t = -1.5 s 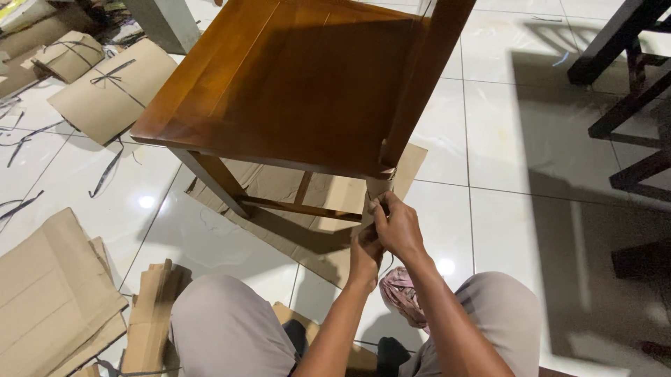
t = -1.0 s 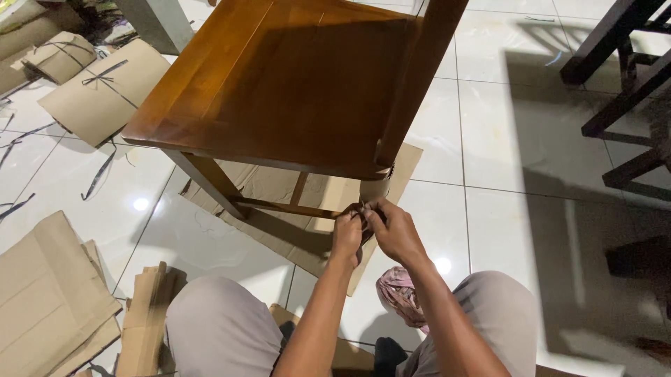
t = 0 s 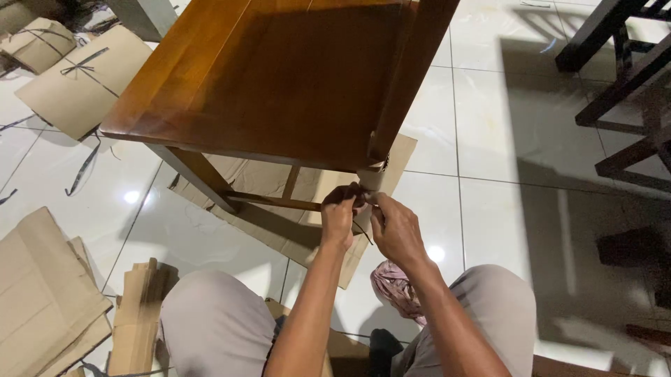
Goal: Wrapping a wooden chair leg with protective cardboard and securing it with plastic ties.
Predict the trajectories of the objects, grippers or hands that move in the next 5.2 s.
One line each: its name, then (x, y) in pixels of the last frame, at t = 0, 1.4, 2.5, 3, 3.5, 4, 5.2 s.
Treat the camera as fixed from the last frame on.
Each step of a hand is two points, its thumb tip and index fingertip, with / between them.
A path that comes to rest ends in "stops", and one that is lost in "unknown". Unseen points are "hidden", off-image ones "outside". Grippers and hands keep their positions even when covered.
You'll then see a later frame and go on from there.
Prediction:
black plastic tie: (362, 215) (372, 221) (369, 199) (366, 197) (367, 205) (370, 204) (374, 198)
left hand: (357, 190)/(362, 192) (370, 189)/(370, 193) (364, 195)/(362, 195) (361, 196)/(355, 199) (358, 206)/(364, 211) (351, 199)/(368, 197) (365, 208)/(367, 210)

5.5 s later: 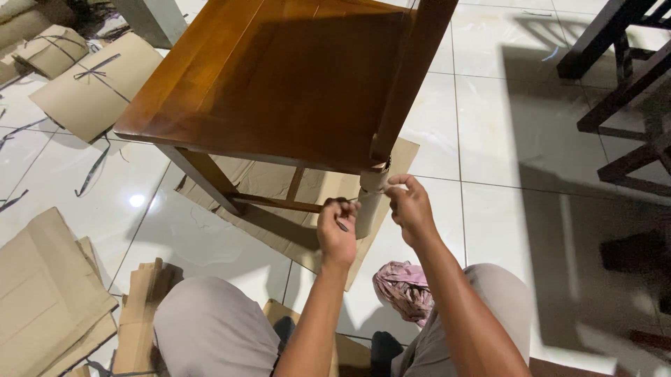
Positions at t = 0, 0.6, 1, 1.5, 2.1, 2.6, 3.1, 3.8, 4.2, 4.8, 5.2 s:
black plastic tie: (369, 195) (374, 190) (380, 194) (380, 185) (373, 192) (367, 191) (375, 196) (372, 189) (372, 188) (365, 191) (375, 190)
left hand: (337, 204)/(335, 216) (330, 183)/(328, 198) (357, 200)/(362, 216) (374, 194)/(366, 200) (375, 209)/(376, 210) (360, 195)/(366, 194) (367, 194)/(374, 190) (371, 193)/(364, 197) (371, 192)/(363, 200) (369, 188)/(361, 195) (371, 197)/(370, 201)
right hand: (389, 190)/(391, 181) (392, 175)/(402, 165) (393, 169)/(398, 163) (389, 180)/(393, 180) (377, 193)/(372, 191) (373, 197)/(372, 194) (379, 194)/(376, 194) (382, 193)/(378, 188) (382, 191)/(379, 189) (372, 197)/(368, 197) (374, 200)/(371, 200)

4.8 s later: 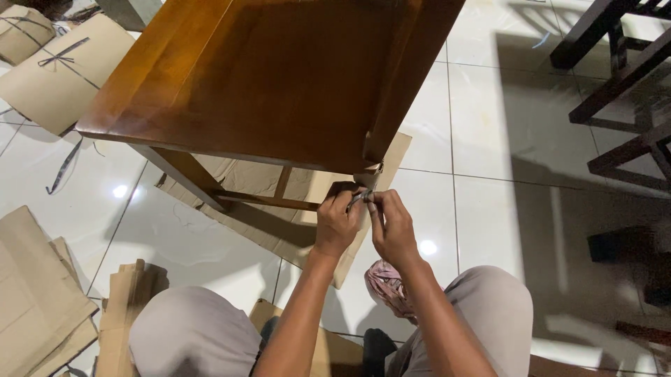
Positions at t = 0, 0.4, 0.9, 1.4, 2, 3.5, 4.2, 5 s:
black plastic tie: (364, 196) (374, 194) (365, 192) (376, 192) (380, 192) (380, 198) stops
left hand: (368, 194)/(360, 201) (370, 202)/(368, 206) (350, 199)/(353, 200) (357, 194)/(355, 196) (358, 188)/(359, 189) (392, 215)/(376, 185) (311, 263)/(312, 255) (241, 358)/(227, 362)
right hand: (371, 203)/(367, 203) (374, 206)/(370, 206) (379, 204)/(377, 198) (405, 193)/(408, 187) (401, 202)/(391, 210) (359, 214)/(376, 199) (339, 253)/(357, 249) (257, 320)/(260, 312)

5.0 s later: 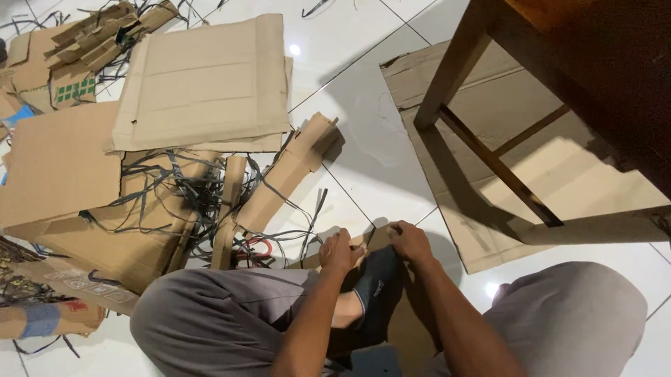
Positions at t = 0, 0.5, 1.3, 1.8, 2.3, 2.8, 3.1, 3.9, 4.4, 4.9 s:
left hand: (361, 249)/(347, 241) (336, 211)/(333, 212) (322, 222)/(322, 208) (316, 206)/(315, 192) (335, 204)/(342, 195) (308, 220)/(310, 213) (247, 208)/(240, 202) (310, 226)/(313, 217) (327, 230)/(328, 235) (333, 236)/(342, 236)
right hand: (390, 232)/(392, 227) (375, 221)/(373, 217) (349, 257)/(348, 249) (357, 250)/(355, 244) (351, 219)/(349, 207) (350, 227)/(349, 224) (324, 248)/(325, 223) (320, 213)/(325, 214) (343, 227)/(337, 233) (377, 222)/(382, 217)

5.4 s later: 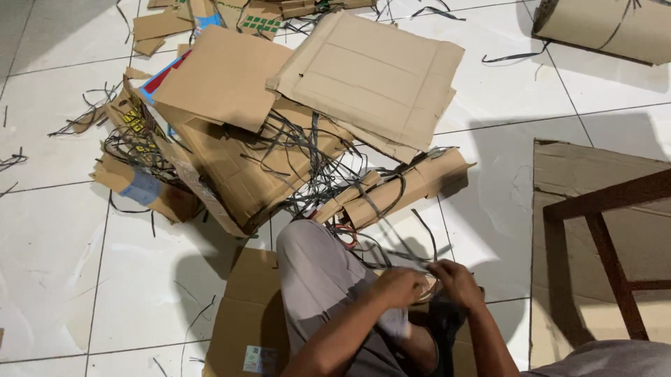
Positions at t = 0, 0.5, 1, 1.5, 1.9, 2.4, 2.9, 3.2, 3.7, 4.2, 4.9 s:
bundle of cardboard strips: (403, 188) (403, 188) (403, 188) (403, 188) (403, 185) (397, 190) (429, 196) stops
left hand: (419, 290)/(423, 284) (347, 200)/(344, 196) (303, 188)/(312, 197) (408, 260)/(409, 257) (374, 211)/(374, 216) (363, 206)/(365, 204) (360, 205)/(360, 205) (346, 202)/(347, 203) (385, 213)/(389, 203) (327, 204)/(326, 206) (380, 209)/(383, 201)
right hand: (434, 268)/(431, 269) (404, 272)/(409, 261) (398, 272)/(401, 269) (418, 242)/(411, 238) (416, 232)/(409, 234) (394, 210)/(393, 219) (386, 203)/(381, 197) (389, 206)/(383, 200) (401, 200)/(394, 199) (394, 194)/(395, 189) (407, 208)/(403, 205)

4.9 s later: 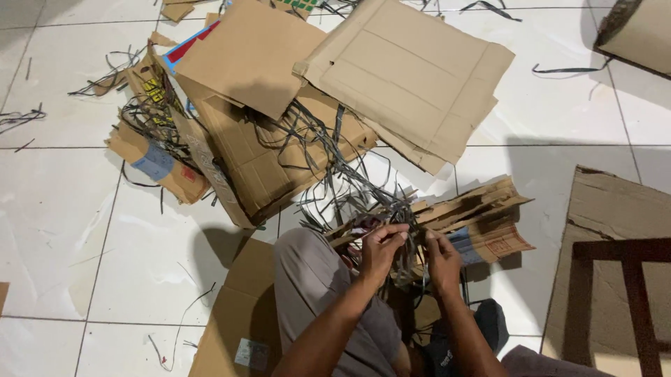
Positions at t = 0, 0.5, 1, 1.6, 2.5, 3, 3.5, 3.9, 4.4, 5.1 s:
black plastic tie: (412, 230) (436, 259) (539, 332) outside outside outside outside outside outside outside
tangle of black plastic ties: (346, 183) (366, 198) (366, 198) (366, 198) hidden hidden hidden hidden hidden hidden
left hand: (401, 235)/(406, 227) (430, 240)/(420, 233) (527, 273)/(531, 271) (624, 374)/outside outside outside outside outside outside outside
right hand: (430, 236)/(426, 231) (448, 270)/(442, 278) (545, 364)/(534, 359) outside outside outside outside outside outside outside

